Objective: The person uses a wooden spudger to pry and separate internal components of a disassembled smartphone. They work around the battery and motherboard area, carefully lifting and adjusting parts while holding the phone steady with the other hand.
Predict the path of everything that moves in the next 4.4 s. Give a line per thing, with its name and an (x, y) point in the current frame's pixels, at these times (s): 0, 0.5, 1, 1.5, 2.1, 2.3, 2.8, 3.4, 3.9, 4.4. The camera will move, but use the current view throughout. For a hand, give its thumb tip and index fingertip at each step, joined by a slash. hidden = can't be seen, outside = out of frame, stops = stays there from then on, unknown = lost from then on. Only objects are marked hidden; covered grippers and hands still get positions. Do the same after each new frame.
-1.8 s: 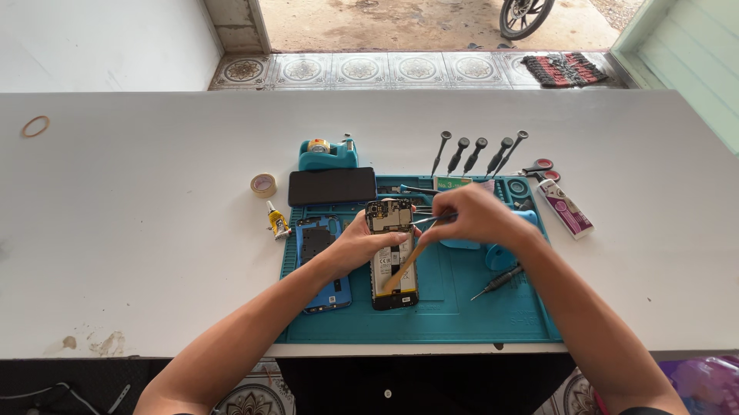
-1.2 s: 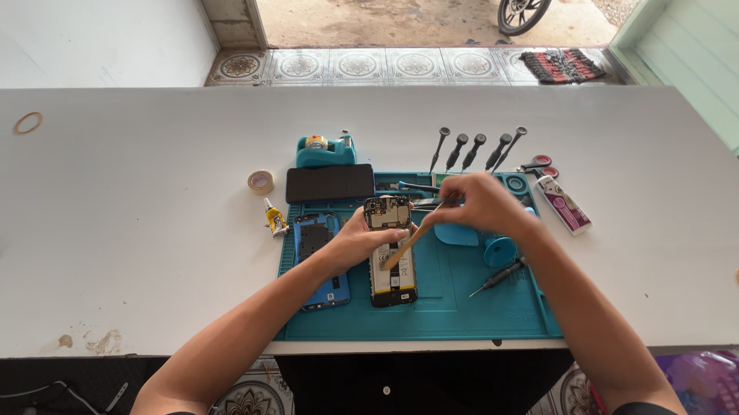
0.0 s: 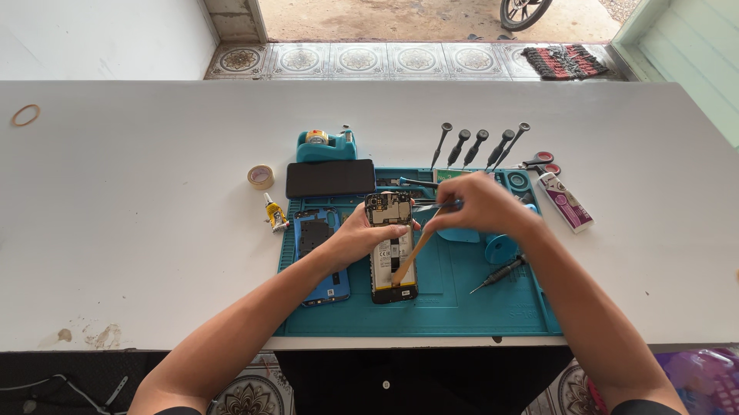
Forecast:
opened smartphone with exposed battery: (391, 248) (392, 248) (391, 247) (393, 248) (394, 248) (394, 249) (395, 249) (394, 248) (400, 247) (414, 248)
wooden brush-like spudger: (416, 251) (409, 255) (415, 242) (429, 223) (411, 259) (424, 245) (414, 256) (409, 251) (414, 242) (453, 219)
blue-handled metal pry tool: (446, 204) (440, 212) (445, 205) (460, 190) (441, 215) (449, 206) (439, 216) (438, 211) (446, 208) (475, 198)
small black speaker module: (395, 295) (395, 295) (394, 295) (398, 295) (399, 297) (398, 297) (399, 298) (397, 296) (403, 295) (421, 299)
left hand: (406, 231)/(411, 218) (407, 232)/(411, 221) (406, 231)/(411, 219) (397, 220)/(402, 224) (411, 238)/(415, 216) (410, 235)/(416, 212) (411, 233)/(413, 221) (410, 230)/(410, 225) (407, 211)/(421, 206) (418, 208)/(441, 212)
right hand: (433, 233)/(448, 212) (425, 236)/(441, 216) (431, 230)/(448, 210) (444, 212)/(462, 197) (429, 241)/(447, 221) (436, 233)/(456, 215) (430, 238)/(448, 219) (427, 234)/(446, 215) (435, 226)/(457, 214) (459, 216)/(470, 207)

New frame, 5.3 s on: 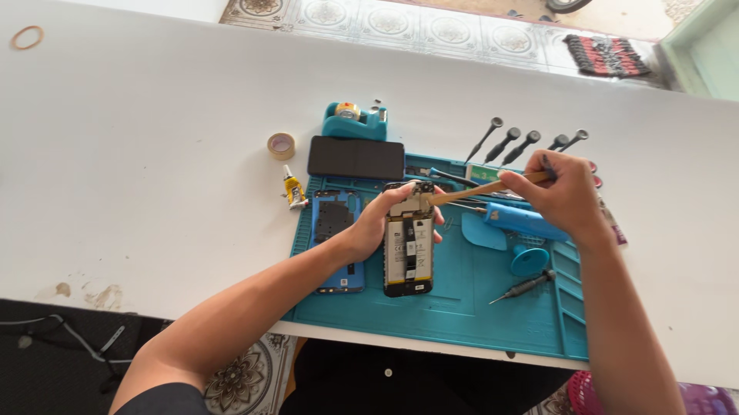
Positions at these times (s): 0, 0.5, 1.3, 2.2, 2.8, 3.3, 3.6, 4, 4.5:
wooden brush-like spudger: (486, 188) (485, 176) (452, 194) (438, 196) (463, 176) (479, 156) (462, 194) (468, 228) hidden
blue-handled metal pry tool: (545, 168) hidden hidden (484, 185) (507, 169) (528, 155) (482, 184) (487, 189) (470, 216)
left hand: (406, 186)/(442, 197) (403, 181)/(438, 195) (391, 177)/(435, 194) (382, 169)/(428, 175) (389, 176)/(433, 188) (414, 186)/(440, 187) (421, 226)/(442, 190) (427, 225)/(445, 190) (435, 223)/(442, 207)
right hand: (497, 181)/(526, 190) (502, 168)/(530, 183) (473, 182)/(497, 190) (468, 180)/(484, 191) (488, 164)/(497, 181) (504, 153)/(512, 169) (472, 183)/(485, 195) (467, 192)/(472, 196) (446, 223)/(448, 216)

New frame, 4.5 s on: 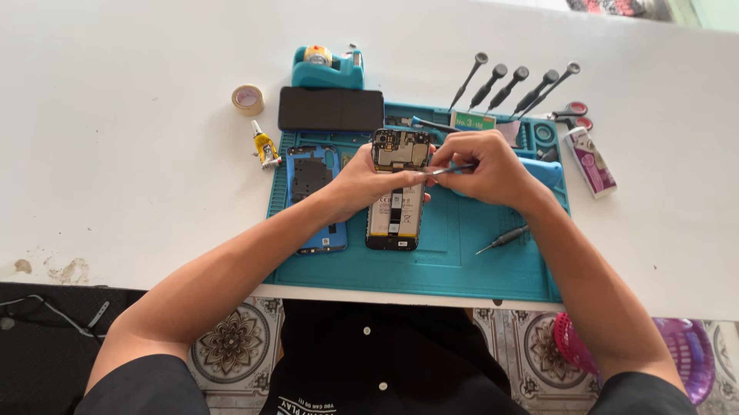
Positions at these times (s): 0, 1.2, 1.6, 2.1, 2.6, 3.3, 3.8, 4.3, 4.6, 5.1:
opened smartphone with exposed battery: (396, 190) (413, 166) (406, 183) (400, 191) (400, 191) (401, 172) (394, 128) (387, 127) (379, 125) (379, 125)
blue-handled metal pry tool: (456, 168) (442, 192) (434, 203) (425, 210) (425, 208) (443, 179) hidden hidden hidden (417, 143)
small black speaker module: (393, 243) hidden hidden hidden hidden hidden hidden (398, 178) (390, 176) (386, 174)
left hand: (420, 177)/(428, 160) (398, 209)/(395, 95) (373, 153)/(388, 144) (375, 159)/(382, 150) (375, 161)/(379, 154) (374, 148)/(371, 141) (409, 170)/(400, 116) (382, 120)/(406, 111) (371, 118)/(404, 113) (365, 115)/(408, 123)
right hand: (432, 177)/(433, 170) (434, 212)/(425, 129) (434, 222)/(418, 143) (419, 229)/(394, 153) (422, 227)/(394, 154) (429, 209)/(428, 117) (402, 174)/(429, 119) (491, 203)/(501, 203) (691, 26)/(692, 39) (415, 138)/(427, 138)

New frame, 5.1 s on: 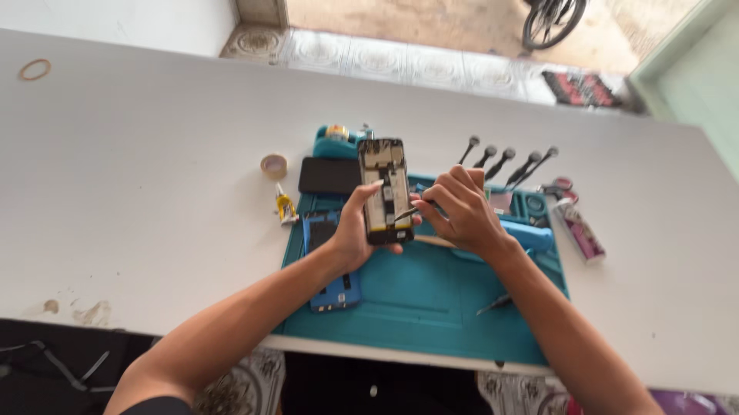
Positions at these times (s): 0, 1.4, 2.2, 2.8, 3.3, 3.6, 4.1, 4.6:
blue-handled metal pry tool: (420, 209) (432, 213) (433, 216) (441, 226) (441, 236) (440, 229) (441, 230) (451, 230)
small black speaker module: (391, 236) (382, 232) (385, 231) (389, 244) (393, 239) (399, 229) (409, 239) (423, 267)
left hand: (374, 183)/(412, 190) (355, 178)/(395, 181) stops
right hand: (419, 204)/(430, 205) (416, 212)/(428, 220) (419, 209)/(424, 225) (434, 236)/(445, 228) (423, 252)/(421, 230) (425, 241)/(419, 232) (428, 245)/(420, 234) (444, 255)/(437, 251)

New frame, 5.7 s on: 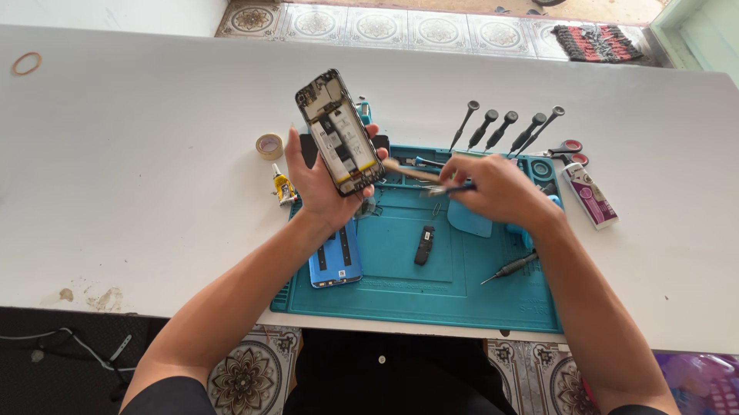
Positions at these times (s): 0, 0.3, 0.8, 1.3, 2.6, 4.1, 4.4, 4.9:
opened smartphone with exposed battery: (339, 133) (349, 142) (370, 156) (372, 158) (376, 160) (373, 157) stops
wooden brush-like spudger: (420, 175) (422, 166) (405, 201) (407, 204) (402, 210) (407, 198) (420, 190) (417, 193)
blue-handled metal pry tool: (455, 188) (464, 170) (440, 195) (447, 193) (433, 200) (441, 186) (451, 178) (448, 183)
left hand: (288, 130)/(357, 117) (309, 138)/(366, 125) (349, 150)/(392, 150) (351, 150)/(396, 154) (361, 153)/(397, 156) (356, 148)/(392, 151) (351, 147)/(393, 147) (350, 145)/(392, 147)
right hand: (453, 192)/(446, 181) (447, 174)/(454, 171) (425, 208)/(432, 201) (430, 211)/(451, 207) (419, 215)/(447, 214) (424, 204)/(451, 198) (431, 198)/(460, 193) (431, 199)/(460, 195)

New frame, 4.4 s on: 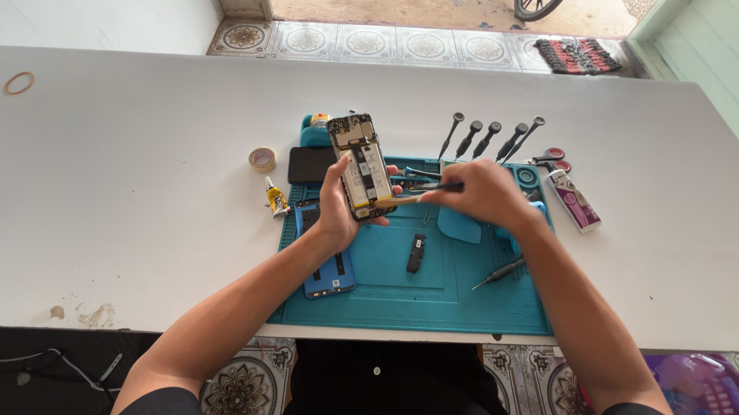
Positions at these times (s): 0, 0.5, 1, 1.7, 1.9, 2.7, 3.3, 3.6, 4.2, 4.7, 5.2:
wooden brush-like spudger: (411, 199) (408, 202) (395, 213) (412, 204) (413, 203) (419, 217) (423, 226) stops
blue-handled metal pry tool: (441, 187) (438, 192) (426, 207) (445, 190) (448, 189) (442, 209) (410, 202) stops
right hand: (422, 207)/(450, 201) (422, 208)/(450, 204) (413, 217)/(442, 216) (428, 210)/(459, 207) (428, 209)/(459, 206) (430, 237)/(459, 220) (416, 201)/(426, 204) (413, 201)/(429, 208) (417, 204)/(433, 211) (418, 199)/(437, 218) (413, 201)/(431, 213)

